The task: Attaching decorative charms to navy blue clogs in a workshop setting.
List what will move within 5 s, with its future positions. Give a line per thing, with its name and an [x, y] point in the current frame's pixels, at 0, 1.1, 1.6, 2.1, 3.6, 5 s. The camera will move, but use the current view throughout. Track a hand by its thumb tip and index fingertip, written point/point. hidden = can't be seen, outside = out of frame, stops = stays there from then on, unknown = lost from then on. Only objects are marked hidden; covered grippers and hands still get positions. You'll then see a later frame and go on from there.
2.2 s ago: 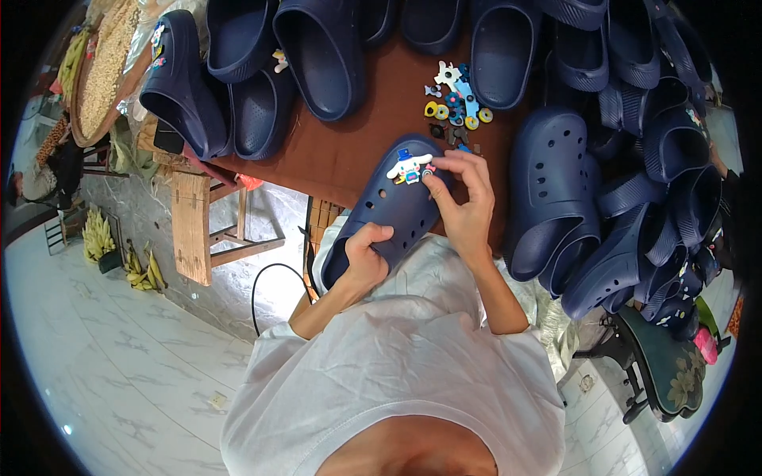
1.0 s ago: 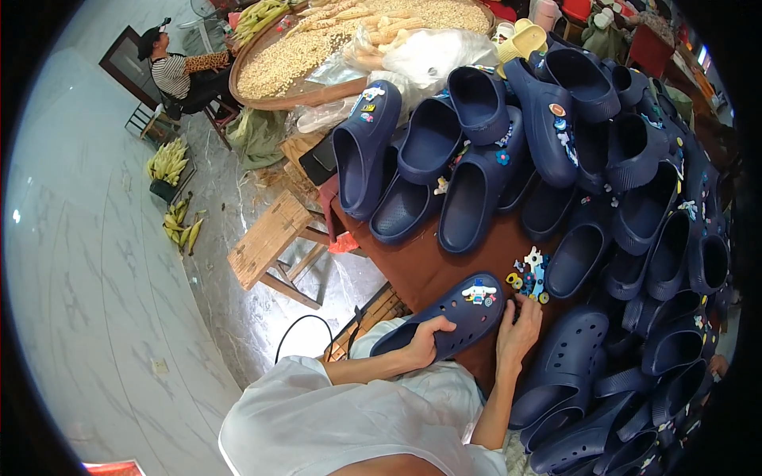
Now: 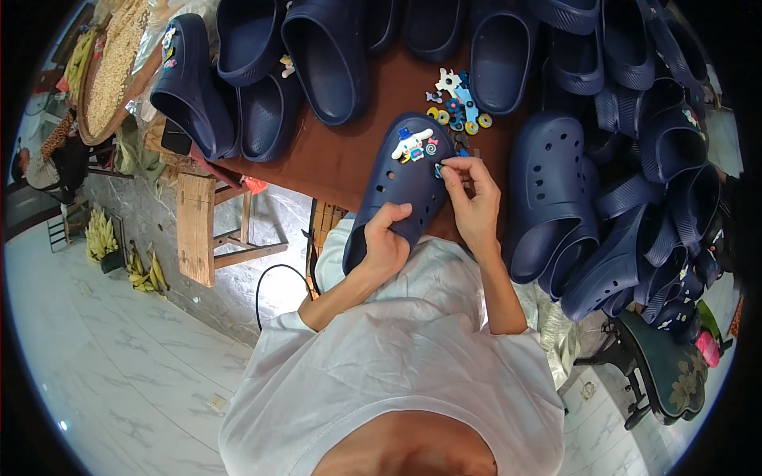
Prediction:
navy clog with cartoon charms: [399, 184] [392, 201] [392, 201] [397, 198] [386, 192] [392, 189]
teal planet charm: [439, 170] [435, 188] [430, 188] [428, 185] [434, 183] hidden
left hand: [403, 205]/[415, 186] [402, 243]/[404, 209] [390, 224]/[400, 193] [370, 202]/[389, 185] [376, 196]/[385, 181] [418, 207]/[413, 188]
right hand: [444, 170]/[446, 165] [439, 185]/[452, 160] [433, 187]/[447, 156] [469, 165]/[471, 152] [463, 151]/[476, 141] [438, 213]/[432, 203]

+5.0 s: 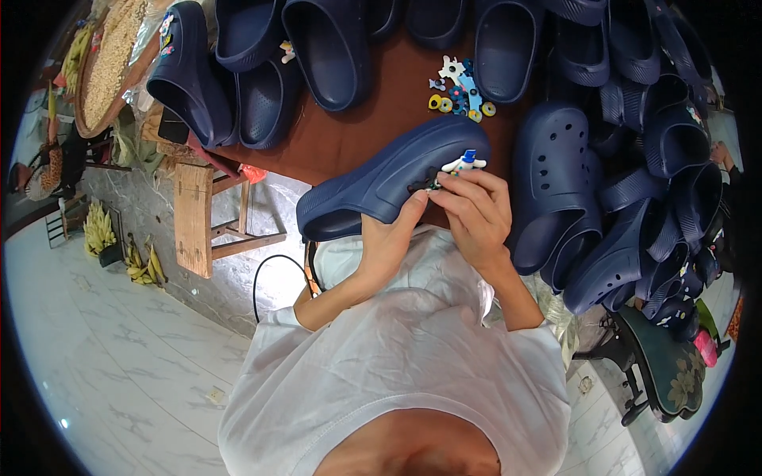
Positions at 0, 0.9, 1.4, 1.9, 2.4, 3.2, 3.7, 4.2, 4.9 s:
navy clog with cartoon charms: [395, 176] [369, 176] [365, 175] [366, 174] [370, 173] [370, 173] [368, 172] stops
white long-eared puppy charm: [451, 69] [451, 69] [451, 69] [451, 69] [447, 68] [432, 86] stops
long light-blue charm: [470, 92] [470, 92] [470, 92] [450, 90] hidden hidden [451, 111] [460, 114] [469, 106]
left hand: [422, 195]/[416, 176] [353, 178]/[362, 166] [346, 178]/[357, 167] [350, 176]/[361, 166] [352, 176]/[359, 165] [346, 175]/[358, 164] [346, 174]/[357, 162] [342, 176]/[355, 165] [338, 178]/[353, 166]
right hand: [442, 202]/[436, 191] [484, 159]/[484, 148] [473, 137]/[475, 118] [447, 123]/[455, 94] [440, 89]/[462, 61] [481, 132]/[475, 108] [461, 124]/[470, 113] [468, 125]/[472, 122] [473, 117]/[480, 111]

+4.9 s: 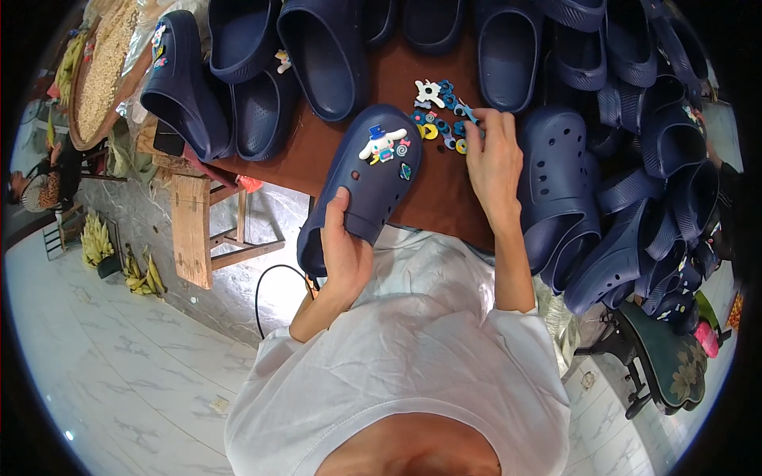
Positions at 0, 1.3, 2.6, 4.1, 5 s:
navy clog with cartoon charms: [363, 184] [370, 186] [385, 183] [409, 180] [385, 165]
teal planet charm: [405, 171] [426, 176] hidden hidden [412, 146]
white long-eared puppy charm: [429, 92] [465, 114] [406, 197] [406, 177] [350, 163]
long light-blue charm: [467, 112] hidden [479, 121] stops
left hand: [338, 189]/[352, 176] [369, 192]/[371, 175] [411, 199]/[408, 182] [383, 173]/[414, 177] [387, 193]/[371, 166]
right hand: [471, 123]/[477, 116] [473, 119]/[470, 117] [425, 206]/[423, 201] [414, 204]/[417, 188] [470, 185]/[478, 162]

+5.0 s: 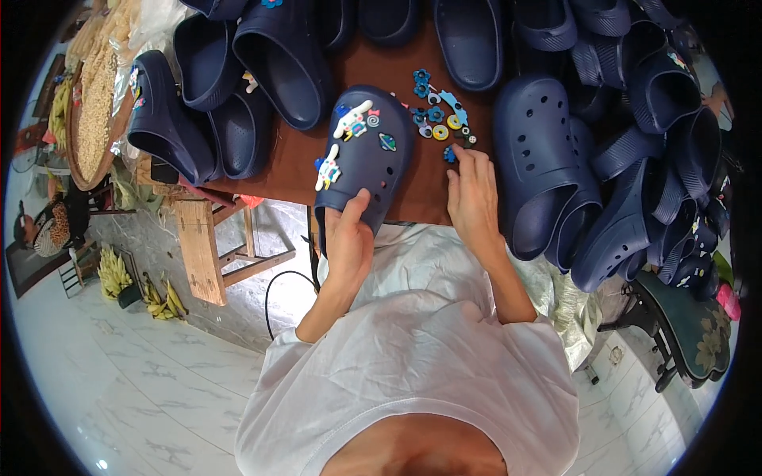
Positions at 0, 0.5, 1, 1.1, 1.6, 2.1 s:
teal planet charm: [387, 142] [371, 145] [387, 134] [387, 134] [395, 137] [396, 138]
long light-blue charm: [454, 105] [452, 102] [447, 107] [443, 118] [397, 182] [392, 186]
left hand: [367, 192]/[351, 168] [347, 198]/[341, 176] [373, 184]/[367, 163] [373, 184]/[367, 164] [397, 190]/[384, 168] [402, 183]/[389, 167]
right hand: [456, 171]/[459, 146] [463, 138]/[464, 113] [464, 129]/[461, 114] [467, 130]/[464, 117] [417, 167]/[409, 161] [414, 170]/[402, 162]

